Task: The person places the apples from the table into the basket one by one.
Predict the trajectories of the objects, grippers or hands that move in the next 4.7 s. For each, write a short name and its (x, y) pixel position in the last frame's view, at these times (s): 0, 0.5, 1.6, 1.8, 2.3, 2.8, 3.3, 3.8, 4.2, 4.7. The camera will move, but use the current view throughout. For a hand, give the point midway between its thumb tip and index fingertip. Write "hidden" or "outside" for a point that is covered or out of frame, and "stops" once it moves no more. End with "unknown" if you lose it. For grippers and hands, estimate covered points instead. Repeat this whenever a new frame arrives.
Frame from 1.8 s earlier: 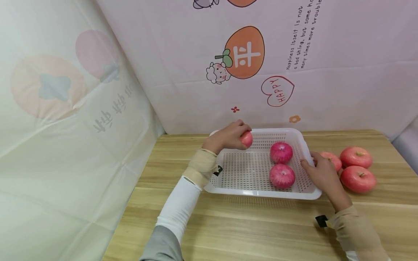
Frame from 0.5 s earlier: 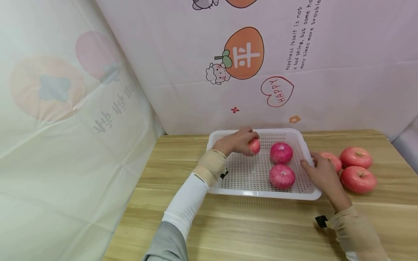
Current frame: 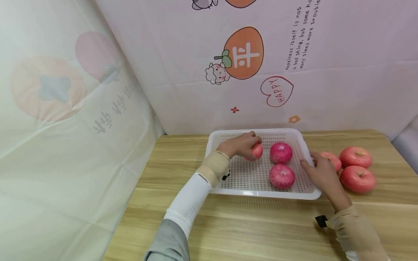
left hand: (262, 152) (262, 154) (265, 155) (265, 156) (266, 156) (266, 155) (263, 150) (256, 145) (246, 145) (239, 145)

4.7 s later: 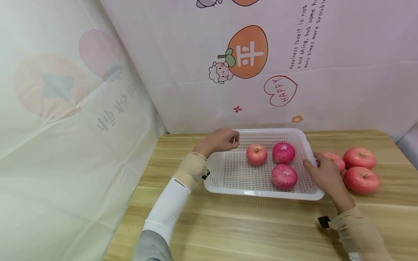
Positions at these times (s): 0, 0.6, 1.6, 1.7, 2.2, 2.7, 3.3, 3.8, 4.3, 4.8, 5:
left hand: (241, 145) (233, 143) (222, 144) (221, 144) (217, 146) (217, 149) (217, 150) (218, 156) stops

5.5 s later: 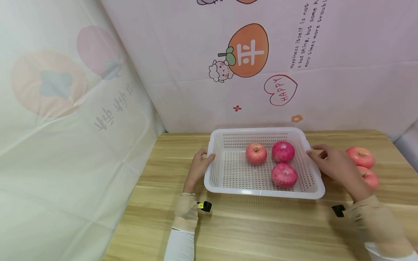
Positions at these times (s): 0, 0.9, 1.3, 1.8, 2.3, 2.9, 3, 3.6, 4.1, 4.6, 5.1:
pinkish-red apple: (332, 162) (332, 162) (332, 162) (332, 162) (326, 163) (326, 163) (326, 163) (326, 162) (326, 160) (326, 156) (327, 154)
right hand: (314, 150) (326, 152) (327, 154) (324, 156) (323, 161) (324, 161) (324, 161) (324, 160) (325, 157) (327, 154) (328, 152)

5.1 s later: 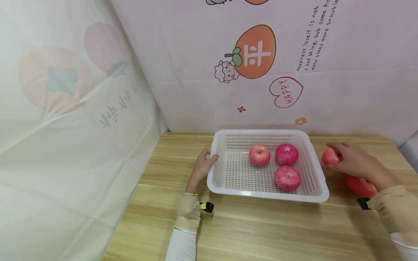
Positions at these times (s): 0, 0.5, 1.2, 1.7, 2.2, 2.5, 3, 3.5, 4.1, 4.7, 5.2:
pinkish-red apple: (333, 157) (332, 154) (330, 152) (328, 150) (323, 149) (319, 149) (313, 150) (307, 151) (298, 154) (291, 156) (285, 158)
right hand: (332, 155) (332, 153) (328, 150) (326, 150) (322, 149) (316, 149) (309, 150) (304, 152) (296, 154) (289, 157) (282, 160)

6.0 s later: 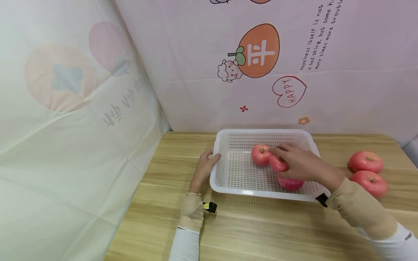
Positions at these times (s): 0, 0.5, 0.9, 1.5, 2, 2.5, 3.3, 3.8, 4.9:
pinkish-red apple: (280, 162) (275, 165) (272, 166) (270, 168) (268, 169) (266, 171) (264, 175) stops
right hand: (277, 162) (274, 164) (270, 166) (268, 169) (267, 171) (265, 174) (264, 178) (263, 181) (263, 183)

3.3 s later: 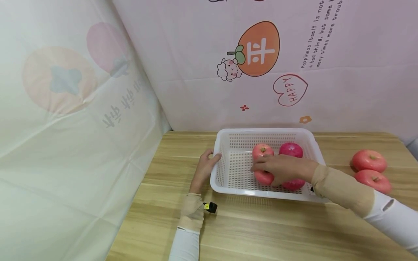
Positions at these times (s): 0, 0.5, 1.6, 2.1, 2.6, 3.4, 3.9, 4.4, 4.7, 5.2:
right hand: (265, 178) (264, 181) (264, 183) (262, 181) (265, 175) (279, 160) (293, 150) (306, 144) (313, 142) (326, 141)

